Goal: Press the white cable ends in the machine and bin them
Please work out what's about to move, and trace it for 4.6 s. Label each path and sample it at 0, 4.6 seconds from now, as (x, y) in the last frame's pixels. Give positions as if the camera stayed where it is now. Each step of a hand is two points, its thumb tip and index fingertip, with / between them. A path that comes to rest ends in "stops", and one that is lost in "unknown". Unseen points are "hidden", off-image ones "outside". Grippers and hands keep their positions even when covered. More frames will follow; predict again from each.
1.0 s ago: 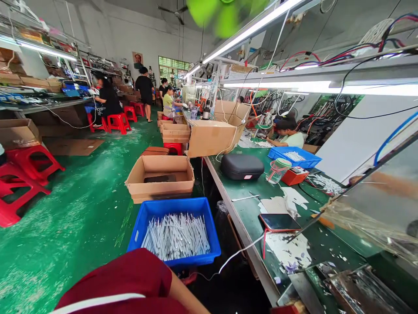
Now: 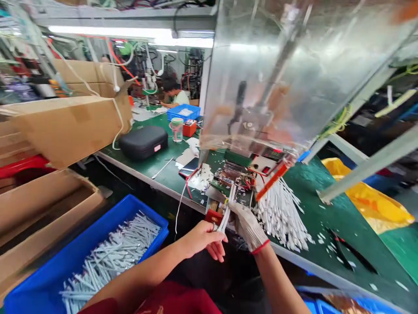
pair of white cables: (227, 212) (166, 167)
left hand: (226, 235)/(225, 241) (165, 198)/(162, 196)
right hand: (228, 202)/(224, 208) (295, 197)/(296, 196)

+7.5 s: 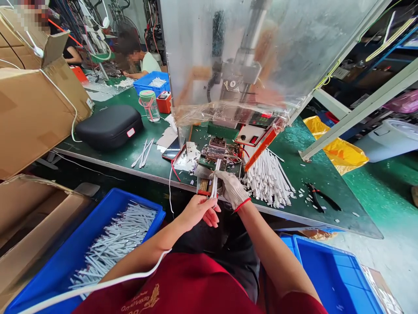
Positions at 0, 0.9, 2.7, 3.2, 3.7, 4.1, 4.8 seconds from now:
pair of white cables: (215, 181) (215, 184) (149, 153) (151, 152) hidden hidden hidden
pair of white cables: hidden hidden hidden (299, 175) (248, 182) (242, 183) (215, 180)
left hand: (220, 197)/(220, 212) (219, 192)/(224, 211) (150, 164)/(143, 169) (183, 193)/(184, 196) (238, 207)/(229, 220) (233, 210)/(226, 218) (217, 199)/(217, 210)
right hand: (215, 171)/(211, 177) (215, 161)/(214, 166) (285, 172)/(290, 171) (288, 185)/(289, 188) (239, 193)/(240, 199) (231, 196)/(233, 202) (213, 176)/(213, 182)

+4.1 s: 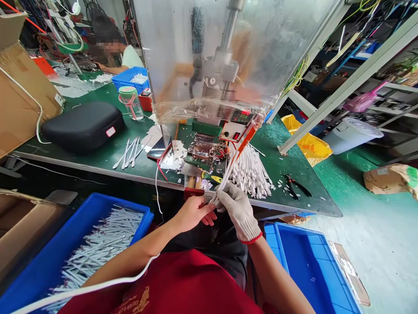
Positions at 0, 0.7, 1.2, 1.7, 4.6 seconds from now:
pair of white cables: (225, 177) (200, 176) (199, 174) (198, 176) (133, 152)
left hand: (218, 203)/(213, 212) (203, 195)/(204, 206) (203, 193)/(202, 208) (202, 192)/(204, 208) (167, 197)/(165, 200)
right hand: (216, 190)/(218, 196) (199, 173)/(199, 179) (199, 172)/(199, 178) (199, 171)/(199, 176) (274, 162)/(276, 168)

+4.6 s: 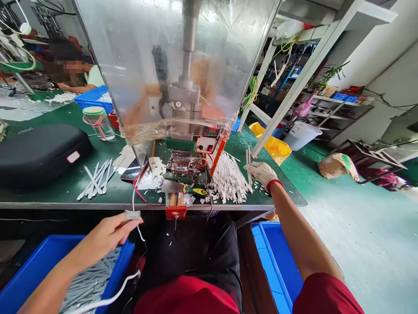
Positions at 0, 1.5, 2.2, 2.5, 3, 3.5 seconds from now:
pair of white cables: (249, 166) (177, 193) stops
left hand: (145, 222)/(144, 226) (181, 214)/(184, 223) (180, 210)/(183, 227) (180, 210)/(183, 227) (181, 204)/(188, 222) (179, 203)/(187, 223)
right hand: (246, 167)/(248, 172) (175, 186)/(176, 194) (175, 186)/(177, 192) (176, 187)/(177, 191) (177, 172)/(175, 177) (177, 172)/(176, 177)

